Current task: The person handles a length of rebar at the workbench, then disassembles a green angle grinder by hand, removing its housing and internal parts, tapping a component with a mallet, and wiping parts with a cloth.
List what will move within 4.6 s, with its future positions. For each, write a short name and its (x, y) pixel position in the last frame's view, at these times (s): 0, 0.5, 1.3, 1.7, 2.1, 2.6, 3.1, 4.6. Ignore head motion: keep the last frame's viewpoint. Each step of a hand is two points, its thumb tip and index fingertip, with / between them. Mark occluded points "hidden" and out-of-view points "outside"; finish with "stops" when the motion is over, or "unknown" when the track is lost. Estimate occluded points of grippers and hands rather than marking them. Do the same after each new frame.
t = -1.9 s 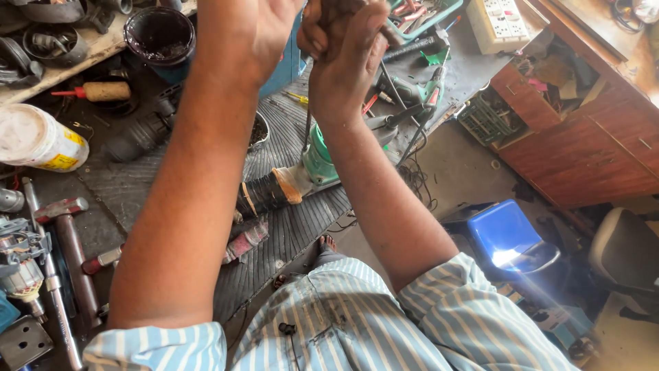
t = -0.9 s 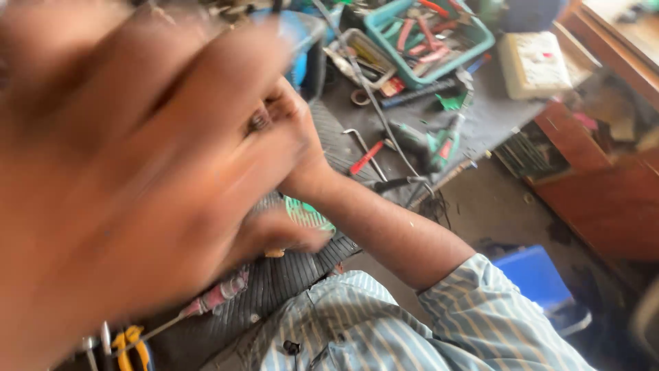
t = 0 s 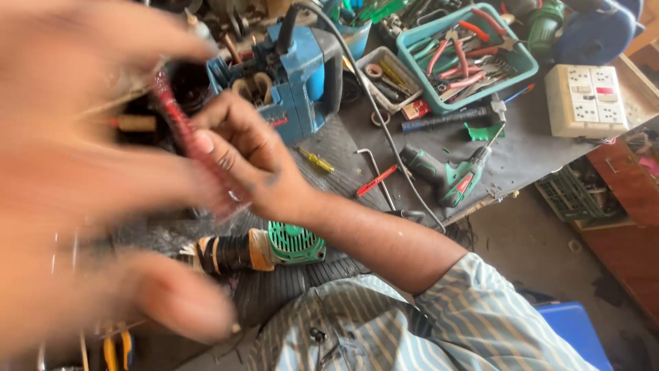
rebar T-handle wrench: (194, 139) hidden hidden (194, 143) (180, 134) (209, 134) (226, 132) (266, 158)
left hand: (217, 190)/(214, 130) (199, 180)/(156, 135) (221, 133)/(137, 134) (223, 122)/(171, 114) (217, 123)/(190, 107) (165, 142)/(169, 113) (139, 187)/(156, 146) (253, 210)/(265, 185)
right hand: (206, 137)/(193, 128) (206, 159)/(201, 158) (217, 170)/(212, 175) (217, 165)/(215, 161) (211, 153)/(195, 161) (233, 158)/(208, 154) (234, 153)/(220, 158) (228, 174)/(236, 163)

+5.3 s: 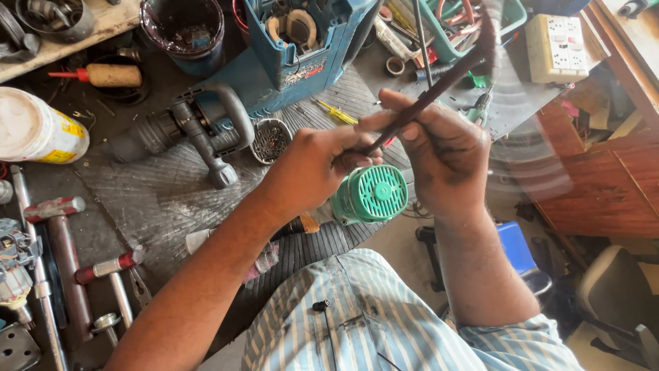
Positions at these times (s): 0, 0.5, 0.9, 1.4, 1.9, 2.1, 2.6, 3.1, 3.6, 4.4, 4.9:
rebar T-handle wrench: (424, 101) (433, 86) (412, 103) (426, 72) (432, 88) (431, 105) (604, 35) (497, 68) (458, 85) stops
green motor housing with handle: (372, 194) (372, 194) (372, 194) (372, 194) (372, 194) (372, 194) (372, 194) (372, 194) (372, 194) (388, 199) (383, 202)
tape-wrapped gearbox and barrel: (288, 226) (288, 226) (288, 226) (288, 226) (288, 226) (288, 226) (288, 226) (288, 226) (270, 221) (265, 223) (267, 229)
left hand: (374, 163)/(376, 145) (378, 160)/(383, 140) (366, 178)/(349, 152) (327, 183)/(338, 171) (335, 180)/(341, 175) (335, 182)/(341, 175) (332, 184)/(344, 174) (275, 142)/(276, 136) (354, 238)/(327, 177) (358, 233)/(328, 179) (330, 228)/(324, 184)
right hand: (395, 131)/(392, 103) (390, 130)/(387, 111) (370, 143)/(374, 119) (390, 124)/(380, 109) (380, 140)/(375, 124) (374, 146)/(371, 133) (587, 54)/(556, 40) (497, 87)/(498, 61) (432, 179)/(423, 105) (415, 224)/(384, 182) (411, 229)/(382, 187)

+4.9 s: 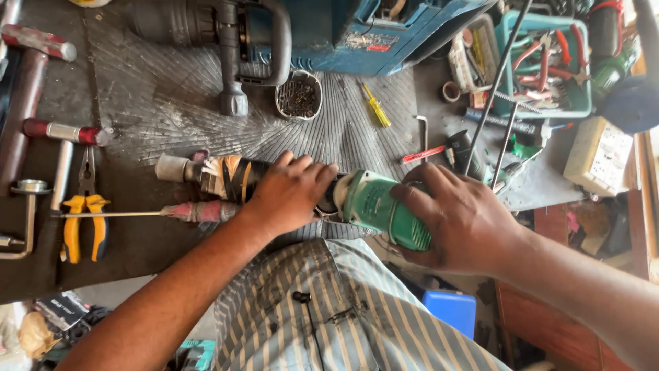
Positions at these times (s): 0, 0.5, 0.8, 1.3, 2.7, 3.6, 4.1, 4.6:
green motor housing with handle: (383, 208) (381, 206) (403, 176) (413, 153) (423, 167) (404, 138) (380, 125) (376, 131)
tape-wrapped gearbox and barrel: (250, 180) (242, 173) (244, 165) (256, 164) (311, 178) (285, 180) (291, 173) (283, 177)
left hand: (313, 211)/(331, 164) (315, 210)/(328, 172) (307, 218)/(316, 169) (301, 212)/(311, 167) (312, 216)/(355, 197) (320, 210)/(312, 173) (324, 203)/(314, 166) (324, 206)/(313, 165)
right hand: (401, 248)/(395, 190) (399, 248)/(388, 189) (414, 211)/(422, 144) (406, 180)/(438, 116) (402, 195)/(464, 147) (394, 150)/(463, 105) (360, 218)/(378, 193) (364, 214)/(374, 193)

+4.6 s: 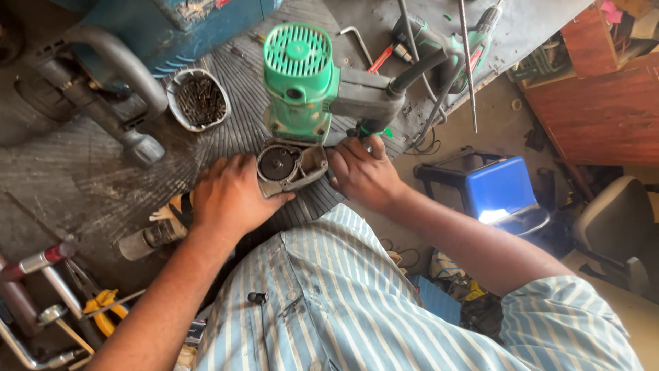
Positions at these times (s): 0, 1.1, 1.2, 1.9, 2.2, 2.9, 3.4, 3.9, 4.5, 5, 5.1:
green motor housing with handle: (300, 85) (310, 60) stops
tape-wrapped gearbox and barrel: (224, 203) (230, 212) (227, 218) (196, 223) (196, 223) (173, 194) (173, 189) (178, 207) (159, 202) (152, 216) (152, 216)
long pink-handled screwdriver: (129, 297) (129, 297) (129, 297) (183, 339) (170, 331) (79, 337) (91, 321) (118, 290) (97, 300) (103, 298) (103, 298)
left hand: (288, 198)/(254, 166) (291, 213)/(252, 174) (278, 215)/(245, 178) (210, 290)/(182, 282) (202, 317)/(194, 306) (36, 339)/(39, 350) (53, 321)/(48, 334) (68, 312)/(71, 318) (115, 286)/(111, 285) (280, 196)/(269, 179) (292, 151)/(272, 129)
right hand: (334, 178)/(330, 155) (356, 171)/(342, 135) (355, 172)/(342, 136) (320, 217)/(316, 180) (298, 212)/(296, 151) (270, 151)/(270, 195) (281, 145)/(270, 210) (268, 211)/(269, 207) (249, 208)/(264, 173) (349, 195)/(350, 156) (361, 189)/(356, 145)

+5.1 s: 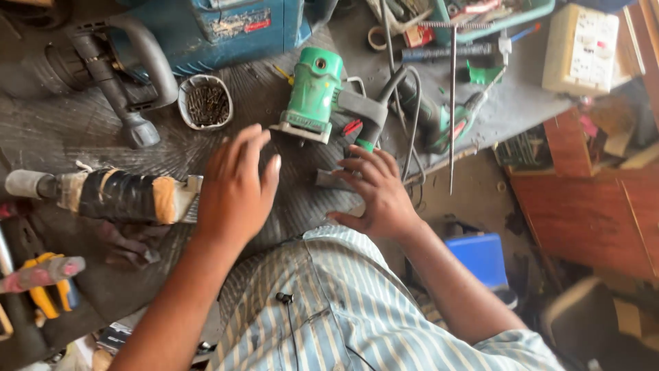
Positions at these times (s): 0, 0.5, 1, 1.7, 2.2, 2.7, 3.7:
green motor housing with handle: (314, 94) (317, 96) (312, 139) (309, 142) (304, 135) (302, 155) (298, 156)
small yellow screwdriver: (286, 75) (286, 75) (286, 75) (317, 41) (278, 180) (282, 184) (294, 185)
left hand: (276, 162)/(263, 138) (334, 136)/(296, 95) (333, 179)/(290, 147) (308, 198)/(279, 176) (301, 186)/(282, 168) (298, 189)/(292, 182) (300, 193)/(292, 182)
right hand: (332, 215)/(336, 172) (343, 199)/(334, 175) (382, 190)/(372, 167) (328, 60)/(327, 52) (317, 184)/(312, 173) (285, 143)/(277, 126) (281, 139)/(279, 132)

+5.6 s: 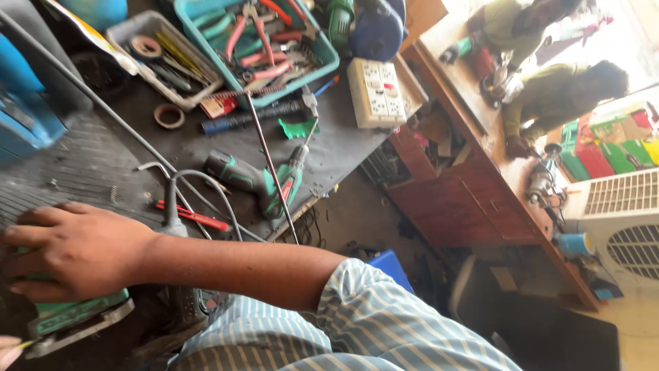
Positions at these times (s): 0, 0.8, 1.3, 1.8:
small yellow screwdriver: hidden hidden (29, 354) outside

